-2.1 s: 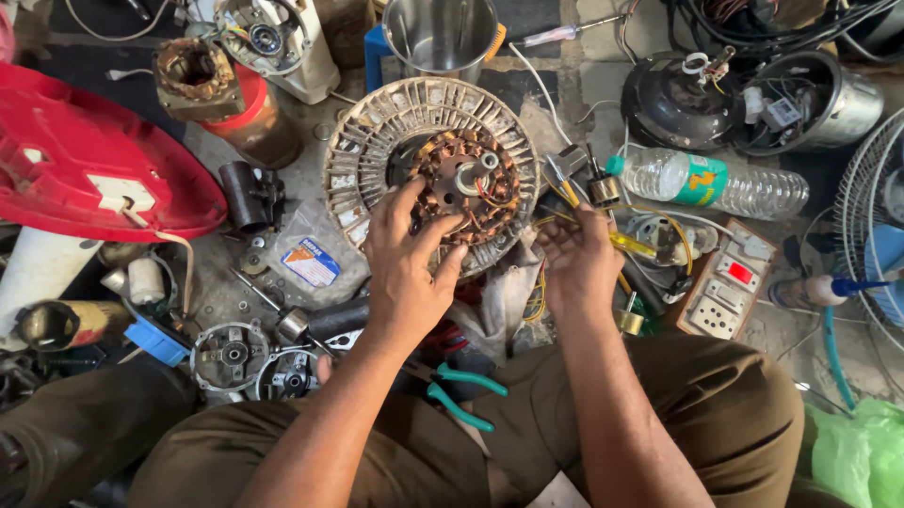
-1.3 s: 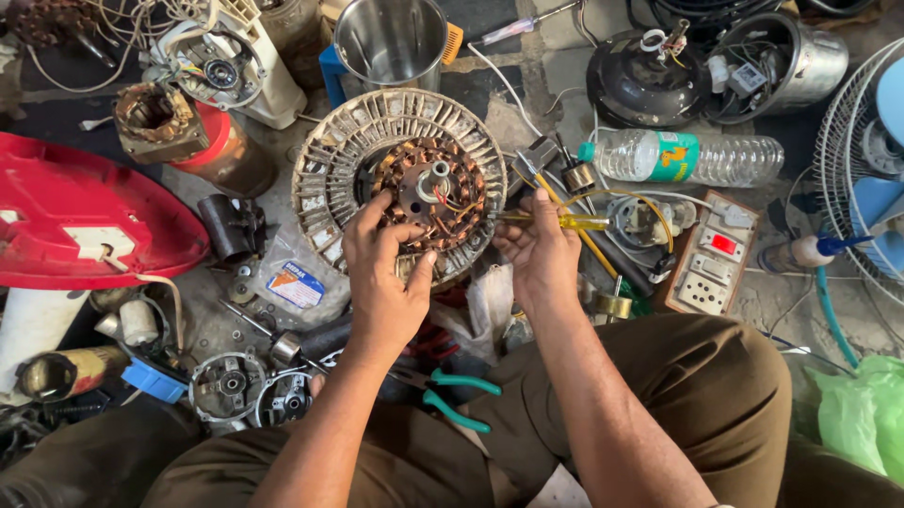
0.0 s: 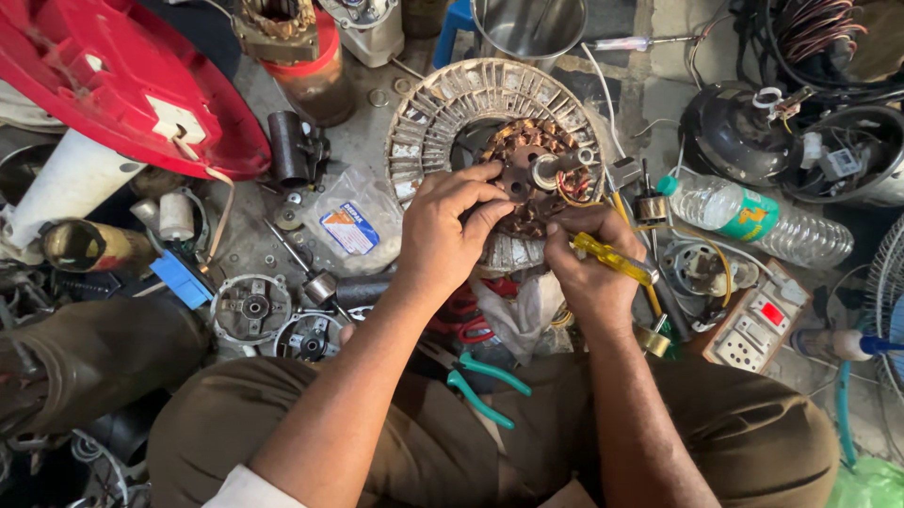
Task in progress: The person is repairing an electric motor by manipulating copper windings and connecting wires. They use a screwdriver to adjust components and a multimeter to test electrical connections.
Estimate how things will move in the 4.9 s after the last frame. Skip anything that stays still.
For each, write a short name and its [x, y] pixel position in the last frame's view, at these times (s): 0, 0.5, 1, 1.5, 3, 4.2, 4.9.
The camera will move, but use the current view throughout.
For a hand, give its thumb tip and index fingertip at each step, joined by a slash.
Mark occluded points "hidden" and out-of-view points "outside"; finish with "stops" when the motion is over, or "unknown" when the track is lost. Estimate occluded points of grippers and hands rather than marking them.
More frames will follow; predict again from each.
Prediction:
yellow-handled screwdriver: [600, 253] [589, 250] [599, 251] [598, 251] [607, 243] [609, 237] [634, 248]
left hand: [508, 206]/[500, 195] [507, 208]/[499, 197] [506, 206]/[498, 195] [504, 203]/[499, 195] [503, 200]/[497, 189] [499, 197]/[498, 187] [490, 184]/[493, 169]
right hand: [553, 226]/[569, 225] [541, 226]/[557, 225] [547, 222]/[563, 224] [548, 221]/[562, 223] [552, 221]/[565, 222] [547, 228]/[557, 224] [573, 242]/[583, 241]

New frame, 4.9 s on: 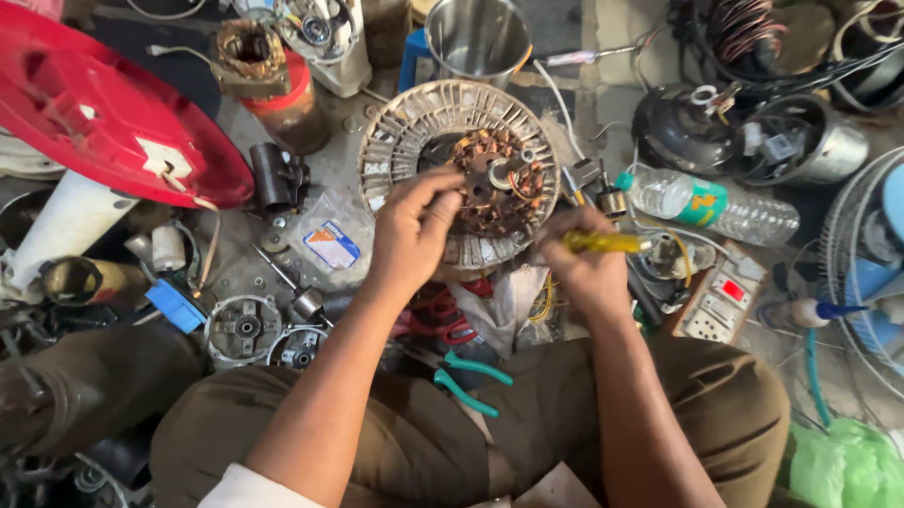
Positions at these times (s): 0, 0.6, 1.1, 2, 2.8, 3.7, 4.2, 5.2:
yellow test lead wires: [542, 302] [542, 302] [576, 284] [625, 341] [781, 485] hidden hidden outside
grey cloth rag: [503, 303] [503, 303] [503, 303] [511, 305] [554, 311] [459, 412] [418, 348] [418, 348]
left hand: [454, 195]/[456, 182] [261, 156]/[301, 151] [261, 160]/[302, 163] [515, 267]/[520, 255] [595, 457]/[607, 402] [433, 410]/[423, 391] outside outside/[542, 487]
right hand: [539, 242]/[547, 240] [507, 345]/[504, 322] [591, 253]/[624, 236] [655, 269]/[641, 271] [861, 268]/[835, 237] outside outside [562, 394]/[501, 390]

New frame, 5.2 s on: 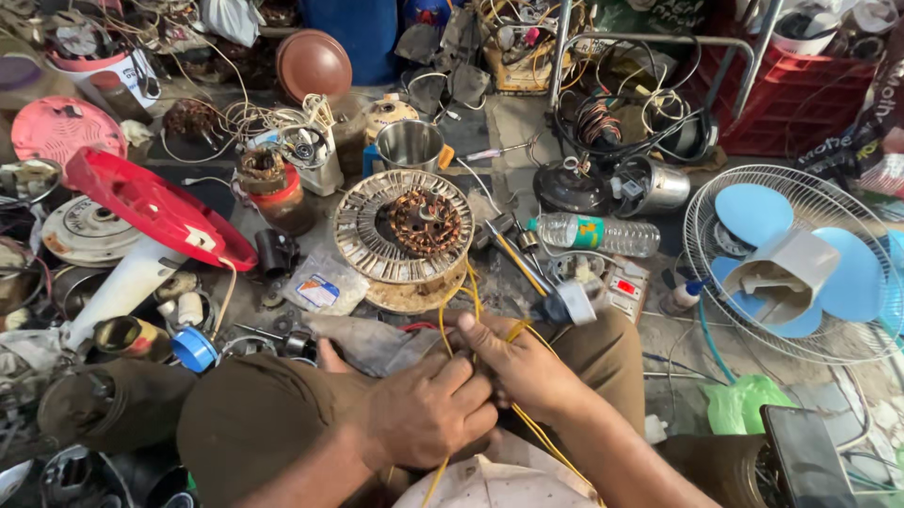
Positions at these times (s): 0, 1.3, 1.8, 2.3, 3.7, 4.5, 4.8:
yellow test lead wires: [494, 367] [493, 344] [532, 338] [546, 340] [504, 337] [488, 344] [486, 343]
left hand: [485, 430]/[474, 412] [254, 283]/[253, 299] [268, 276]/[285, 283] unknown
right hand: [468, 325]/[436, 346] [693, 308]/[712, 281] [663, 309]/[673, 307] [649, 290]/[672, 294] [585, 275]/[599, 268] [558, 221]/[549, 224] [538, 207]/[530, 216]

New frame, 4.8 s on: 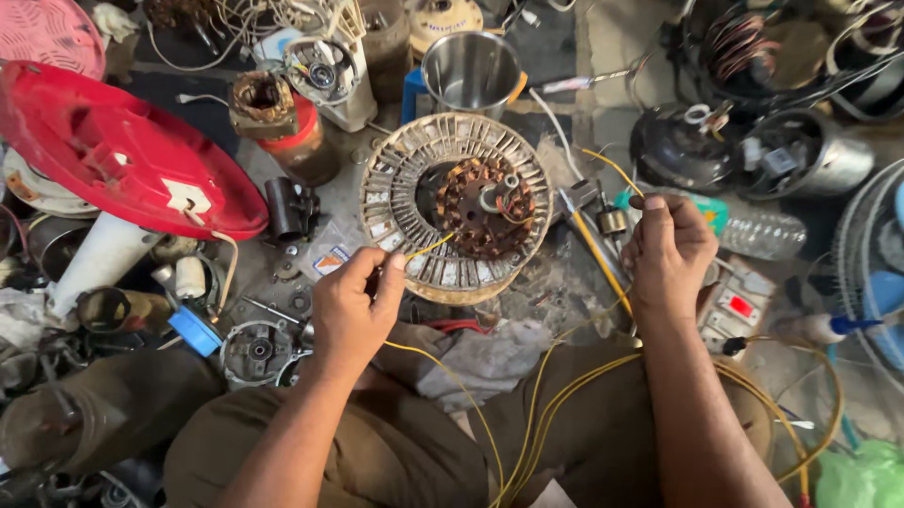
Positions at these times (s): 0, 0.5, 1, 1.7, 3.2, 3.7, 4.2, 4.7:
left hand: [397, 259]/[387, 269] [401, 262]/[394, 265] [405, 269]/[393, 279] [409, 263]/[396, 268] [409, 264]/[395, 268] [412, 265]/[397, 272] [411, 268]/[399, 274] [422, 274]/[410, 275]
right hand: [659, 201]/[641, 211] [608, 279]/[611, 287] [577, 277]/[587, 280] [616, 248]/[615, 250] [603, 257]/[603, 257] [602, 257]/[603, 258] [632, 255]/[625, 268] [590, 267]/[595, 276]

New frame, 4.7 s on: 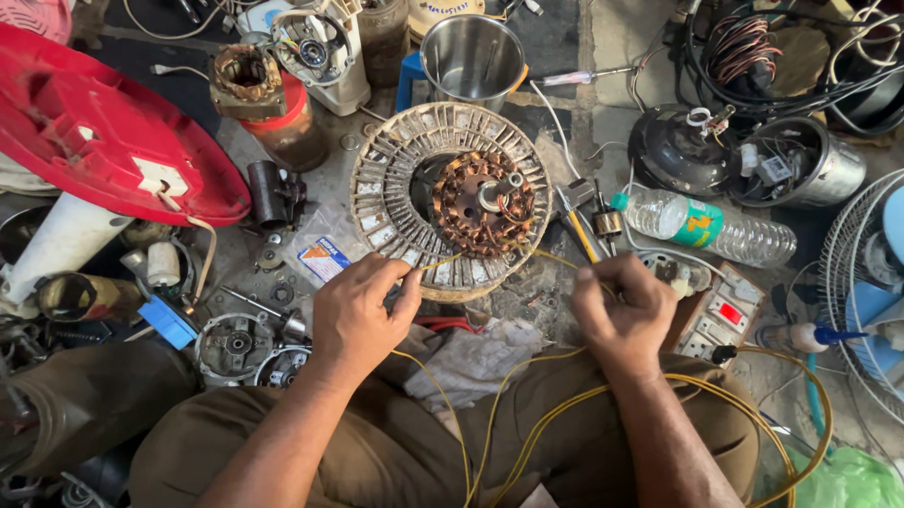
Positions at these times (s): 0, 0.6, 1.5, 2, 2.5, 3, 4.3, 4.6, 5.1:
left hand: [415, 273]/[402, 272] [423, 276]/[415, 267] [434, 276]/[426, 268] stops
right hand: [588, 272]/[592, 281] [636, 250]/[631, 274] [612, 237]/[612, 258] [612, 239]/[613, 260] [612, 238]/[613, 261] [611, 238]/[613, 261] [641, 253]/[635, 278] [635, 259]/[630, 278] [631, 252]/[626, 271]

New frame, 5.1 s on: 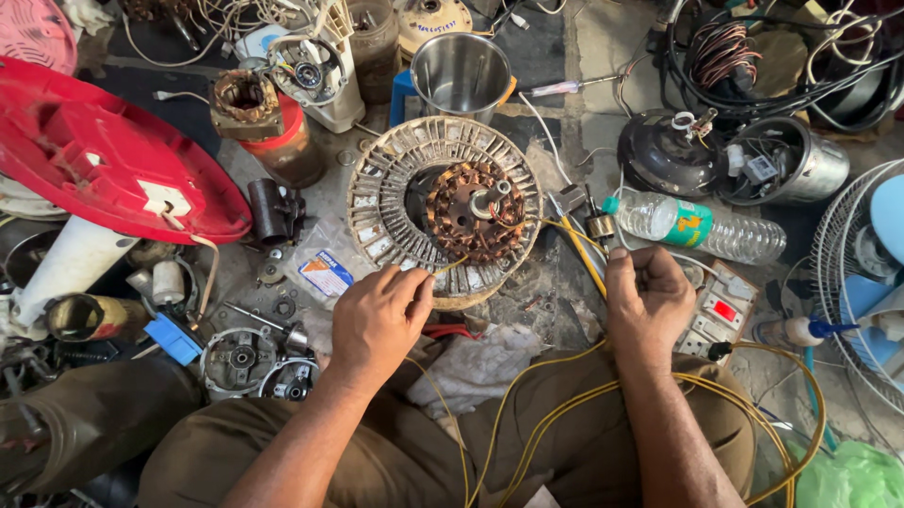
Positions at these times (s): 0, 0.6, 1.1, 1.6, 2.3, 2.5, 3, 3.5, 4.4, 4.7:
yellow test lead wires: [554, 411] [555, 411] [553, 412] [554, 411] [554, 412] [555, 412] [607, 403] [547, 420] [489, 406] [455, 366]
left hand: [428, 280]/[420, 276] [438, 273]/[428, 273] [438, 271]/[429, 270] [438, 270]/[429, 268] [441, 270]/[430, 271] [441, 269]/[429, 269] [406, 322]/[419, 318] [287, 338]/[296, 345] [364, 310]/[367, 304] [355, 300]/[343, 277]
right hand: [622, 252]/[619, 271] [618, 251]/[616, 271] [619, 251]/[617, 271] [619, 250]/[617, 269] [618, 252]/[617, 272] [619, 252]/[617, 273] [523, 344]/[528, 346] [768, 284]/[776, 268] unknown

